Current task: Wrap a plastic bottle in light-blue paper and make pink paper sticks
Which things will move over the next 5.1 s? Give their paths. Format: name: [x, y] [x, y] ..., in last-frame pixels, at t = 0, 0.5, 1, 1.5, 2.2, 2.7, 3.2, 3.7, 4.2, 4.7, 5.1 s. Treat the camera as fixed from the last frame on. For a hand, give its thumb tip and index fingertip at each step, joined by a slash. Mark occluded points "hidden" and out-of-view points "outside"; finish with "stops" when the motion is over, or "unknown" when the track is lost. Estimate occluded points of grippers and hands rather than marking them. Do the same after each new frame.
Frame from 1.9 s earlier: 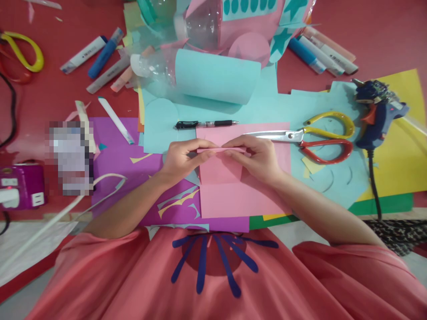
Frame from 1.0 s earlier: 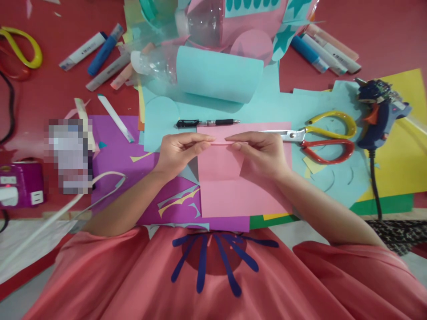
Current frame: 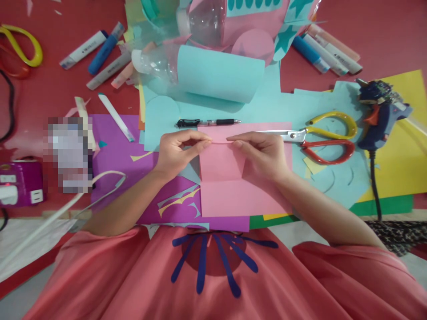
left hand: [211, 141]/[210, 142] [217, 147]/[219, 144] [216, 146]/[220, 142] [215, 146]/[220, 141] [213, 148]/[222, 143] [215, 149]/[221, 144] [221, 154]/[219, 151] [212, 144]/[213, 145] [221, 150]/[218, 148] [217, 147]/[219, 145] [216, 147]/[218, 144]
right hand: [232, 142]/[223, 142] [229, 145]/[219, 147] [229, 144]/[220, 143] [229, 146]/[222, 143] [225, 149]/[222, 141] [228, 147]/[226, 155] [224, 152]/[219, 155] [231, 145]/[226, 148] [225, 149]/[223, 152] [229, 149]/[224, 150] [228, 149]/[224, 145]

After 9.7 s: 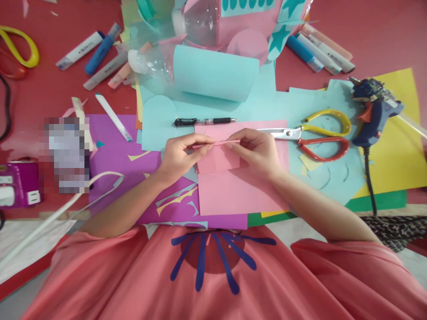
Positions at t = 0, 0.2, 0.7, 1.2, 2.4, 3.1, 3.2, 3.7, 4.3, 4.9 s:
small pink paper piece: [218, 153] [218, 152] [220, 154] [222, 155] [229, 160] [232, 154] [232, 155] [228, 157] stops
left hand: [212, 146]/[214, 144] [212, 147]/[214, 145] [212, 143]/[219, 144] [213, 156]/[220, 147] [225, 192]/[229, 135] [226, 183]/[227, 138] [226, 188]/[228, 144] [225, 191]/[226, 141] [221, 187]/[218, 129] [223, 188]/[225, 136]
right hand: [224, 145]/[226, 148] [221, 144]/[223, 148] [223, 145]/[224, 151] [222, 146]/[224, 147] [218, 155]/[225, 155] [213, 156]/[232, 164] [210, 160]/[237, 166] [213, 158]/[243, 168] [215, 156]/[240, 165] [212, 161]/[236, 165]

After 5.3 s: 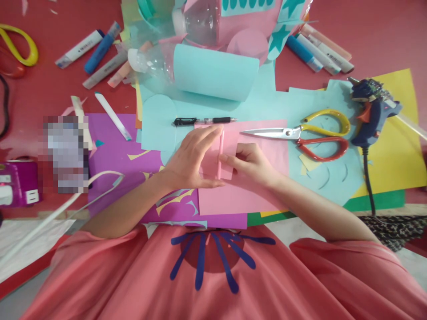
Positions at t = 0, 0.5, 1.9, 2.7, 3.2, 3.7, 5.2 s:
small pink paper piece: [225, 155] [223, 153] [222, 156] [216, 151] stops
dark blue hot glue gun: [372, 108] [372, 108] [372, 108] [372, 108] [376, 108] outside [274, 131]
left hand: [222, 190]/[219, 132] [220, 189]/[215, 129] [223, 186]/[224, 131] [222, 152]/[211, 151] [215, 148]/[208, 148] [217, 148]/[205, 148] [220, 150]/[207, 150]
right hand: [214, 157]/[230, 168] [215, 152]/[238, 169] [213, 158]/[234, 169] [234, 154]/[238, 163] [366, 136]/[381, 138] [401, 119]/[414, 126] [256, 142]/[263, 154]

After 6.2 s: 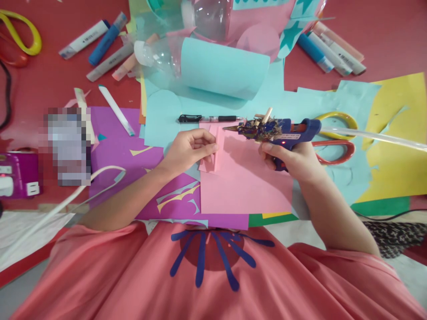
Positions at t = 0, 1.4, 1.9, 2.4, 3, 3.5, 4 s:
small pink paper piece: [218, 148] [215, 141] [212, 137] [209, 134] [206, 129] [210, 135] [215, 141]
dark blue hot glue gun: [280, 133] [272, 144] [268, 148] [263, 150] [260, 152] [264, 149] [274, 145]
left hand: [225, 150]/[213, 149] [221, 142]/[208, 142] [220, 137]/[207, 137] [217, 132]/[204, 133] [207, 128]/[201, 131] [218, 133]/[205, 134] [222, 142]/[208, 142]
right hand: [256, 143]/[272, 159] [248, 157]/[263, 160] [246, 160]/[261, 161] [244, 163]/[258, 162] [246, 164]/[259, 165] [246, 163]/[261, 161] [249, 158]/[265, 162]

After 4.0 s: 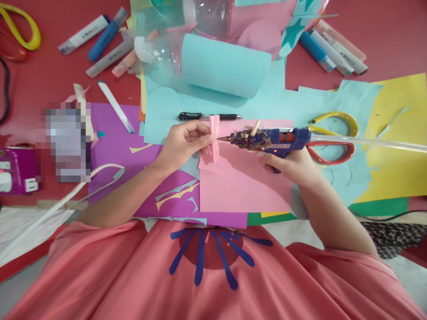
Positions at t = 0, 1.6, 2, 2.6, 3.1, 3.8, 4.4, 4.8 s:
small pink paper piece: [215, 139] [219, 143] [215, 139] [215, 135] [222, 140] [223, 146] [222, 146] [227, 140]
dark blue hot glue gun: [274, 141] hidden [385, 109] stops
left hand: [221, 140]/[207, 140] [223, 146]/[210, 144] [224, 140]/[210, 140] [221, 135]/[207, 136] [224, 146]/[212, 143] [224, 149]/[218, 147] [223, 150]/[212, 133] [217, 146]/[214, 139]

